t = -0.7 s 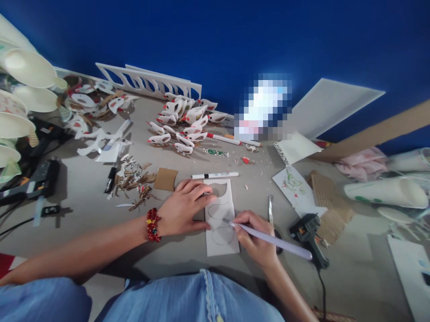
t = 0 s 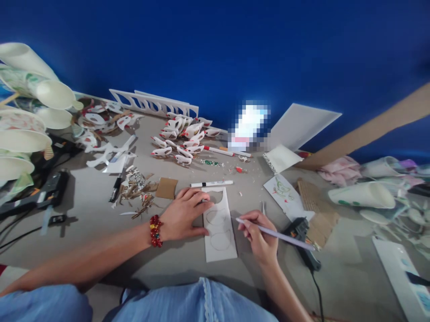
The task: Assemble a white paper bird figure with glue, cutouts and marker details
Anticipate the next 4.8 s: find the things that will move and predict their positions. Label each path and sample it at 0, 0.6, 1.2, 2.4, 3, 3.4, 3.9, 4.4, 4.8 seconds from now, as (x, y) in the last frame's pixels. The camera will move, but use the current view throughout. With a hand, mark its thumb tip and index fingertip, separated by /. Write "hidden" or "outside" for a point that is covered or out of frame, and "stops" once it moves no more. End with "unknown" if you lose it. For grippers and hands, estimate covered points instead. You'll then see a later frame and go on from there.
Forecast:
lavender pen: (275, 234) (252, 243) (262, 259) (243, 217) (235, 205) (233, 206) (233, 202) stops
white foam sheet with drawn outlines: (218, 224) (220, 231) (222, 235) (206, 231) stops
left hand: (211, 235)/(214, 206) (211, 244)/(213, 211) (210, 222)/(210, 215) (199, 231)/(206, 208) stops
right hand: (243, 220)/(239, 221) (232, 223)/(229, 213) (237, 231)/(234, 222) (216, 221)/(217, 222) (211, 210)/(213, 213) (211, 212)/(211, 214) (211, 212)/(211, 211) stops

